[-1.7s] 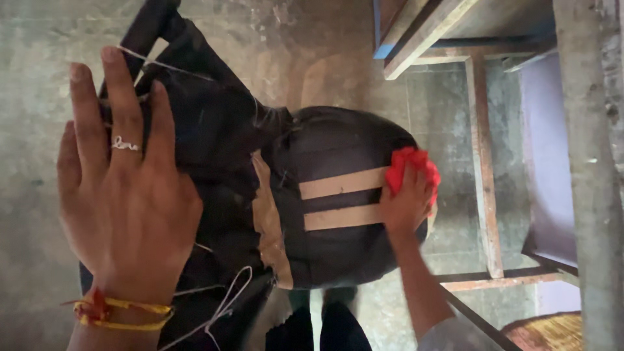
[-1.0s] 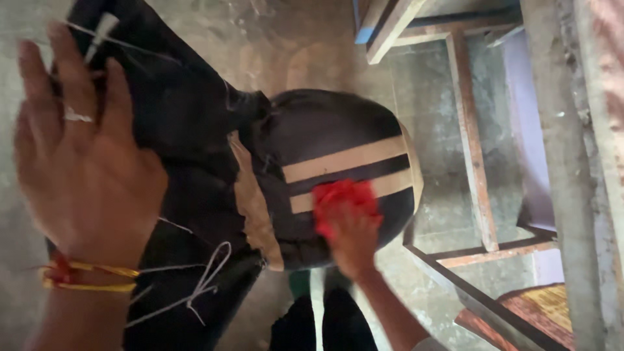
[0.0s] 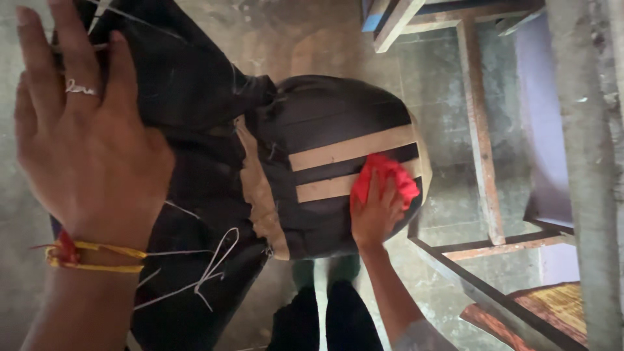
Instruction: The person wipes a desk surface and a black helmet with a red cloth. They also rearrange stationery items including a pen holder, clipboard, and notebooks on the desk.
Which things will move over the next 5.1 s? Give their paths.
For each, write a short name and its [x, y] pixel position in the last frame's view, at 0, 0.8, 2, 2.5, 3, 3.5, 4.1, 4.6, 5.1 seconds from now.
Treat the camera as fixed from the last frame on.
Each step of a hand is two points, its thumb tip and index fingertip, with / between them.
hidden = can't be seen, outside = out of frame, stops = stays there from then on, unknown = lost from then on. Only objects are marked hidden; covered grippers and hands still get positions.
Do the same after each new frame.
red cloth: [386, 182] [287, 175] [376, 126] [406, 210] [329, 247] [203, 239] [219, 243] [213, 276] [202, 242]
black chair with beige stripes: [263, 174] [229, 188] [246, 174] [247, 181] [232, 215] [228, 226] [235, 228] [238, 199] [237, 200]
left hand: [111, 139]/[108, 74] [93, 130]/[89, 66] [86, 138]/[81, 70] [87, 130]/[85, 62] [132, 151]/[78, 60] [98, 169]/[39, 83] [108, 169]/[53, 79] [105, 138]/[37, 63] [103, 140]/[56, 63]
right hand: [353, 198]/[372, 170] [262, 214]/[265, 175] [355, 163]/[358, 123] [387, 219]/[420, 199] [311, 257]/[332, 225] [208, 269]/[188, 222] [226, 276]/[212, 225] [239, 309]/[202, 254] [226, 269]/[198, 219]

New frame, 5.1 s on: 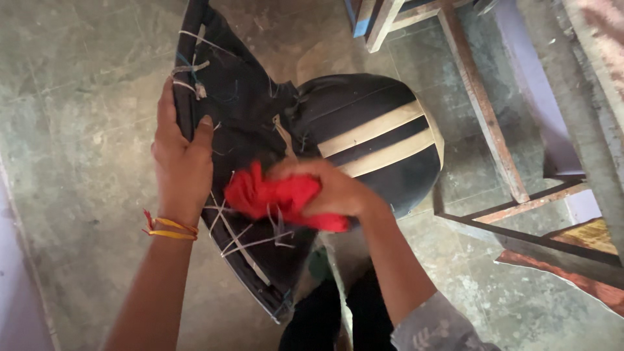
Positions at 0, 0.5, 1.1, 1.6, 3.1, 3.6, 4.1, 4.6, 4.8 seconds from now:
red cloth: [277, 197] [290, 204] [265, 193] [181, 82] [271, 269] [261, 324] [259, 314] [337, 339] outside
black chair with beige stripes: [300, 154] [305, 161] [291, 160] [314, 160] [297, 172] [288, 221] [283, 273] [331, 242] [330, 241]
left hand: [205, 124]/[172, 75] [214, 133]/[172, 84] [193, 120]/[157, 82] [201, 135]/[176, 103] [199, 143]/[134, 95] [178, 195]/[163, 131] [183, 234]/[170, 186] [282, 297]/[272, 241] [250, 302]/[282, 230]
right hand: [299, 215]/[270, 180] [312, 215]/[286, 183] [286, 223]/[265, 194] [206, 111]/[156, 70] [278, 312]/[256, 274] [251, 335]/[249, 293] [255, 313]/[262, 265] [315, 341]/[332, 303] outside/[319, 313]

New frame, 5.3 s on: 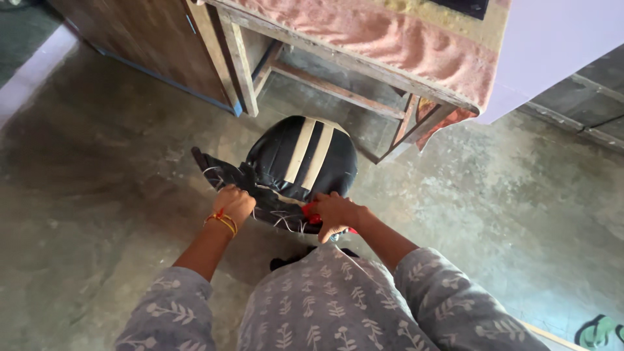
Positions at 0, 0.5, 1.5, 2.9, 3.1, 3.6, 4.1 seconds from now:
red cloth: [316, 214] [312, 218] [344, 195] [378, 107] [383, 109] [419, 83] [375, 151]
black chair with beige stripes: [288, 175] [286, 176] [270, 197] [279, 162] stops
pink and yellow tablecloth: [380, 37] [380, 37] [380, 37] outside outside [330, 3] [335, 18]
left hand: [242, 205]/[243, 207] [241, 209]/[242, 213] [253, 175]/[260, 163] [289, 82]/[309, 55] [291, 85]/[311, 54] [294, 89]/[315, 57] [302, 103]/[323, 71]
right hand: [326, 241]/[308, 216] [326, 248]/[308, 221] [331, 182]/[334, 175] [371, 106]/[387, 88] [373, 111]/[396, 87] [411, 90]/[425, 73] [374, 144]/[380, 133]

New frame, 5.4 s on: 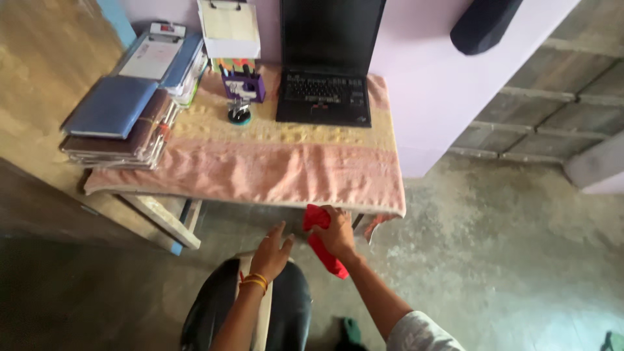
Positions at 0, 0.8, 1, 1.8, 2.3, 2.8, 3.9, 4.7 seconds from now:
red cloth: [323, 240] [393, 208] [395, 212] [398, 214] [404, 215] [395, 219] [272, 245] hidden
pink and yellow tablecloth: [258, 151] [271, 157] [269, 153] [269, 148] [276, 144] [276, 146] [272, 139] [272, 139]
left hand: [292, 238]/[283, 222] [338, 203]/[335, 184] [339, 204]/[336, 186] [330, 209]/[332, 192] [330, 207]/[332, 186] [330, 200]/[335, 182] [298, 185]/[296, 172] [302, 186]/[292, 165]
right hand: [315, 228]/[322, 208] [387, 209]/[385, 194] [385, 214]/[386, 194] [393, 215]/[394, 200] [398, 213]/[399, 200] [388, 215]/[390, 202] [306, 241]/[298, 234] [353, 190]/[364, 171]

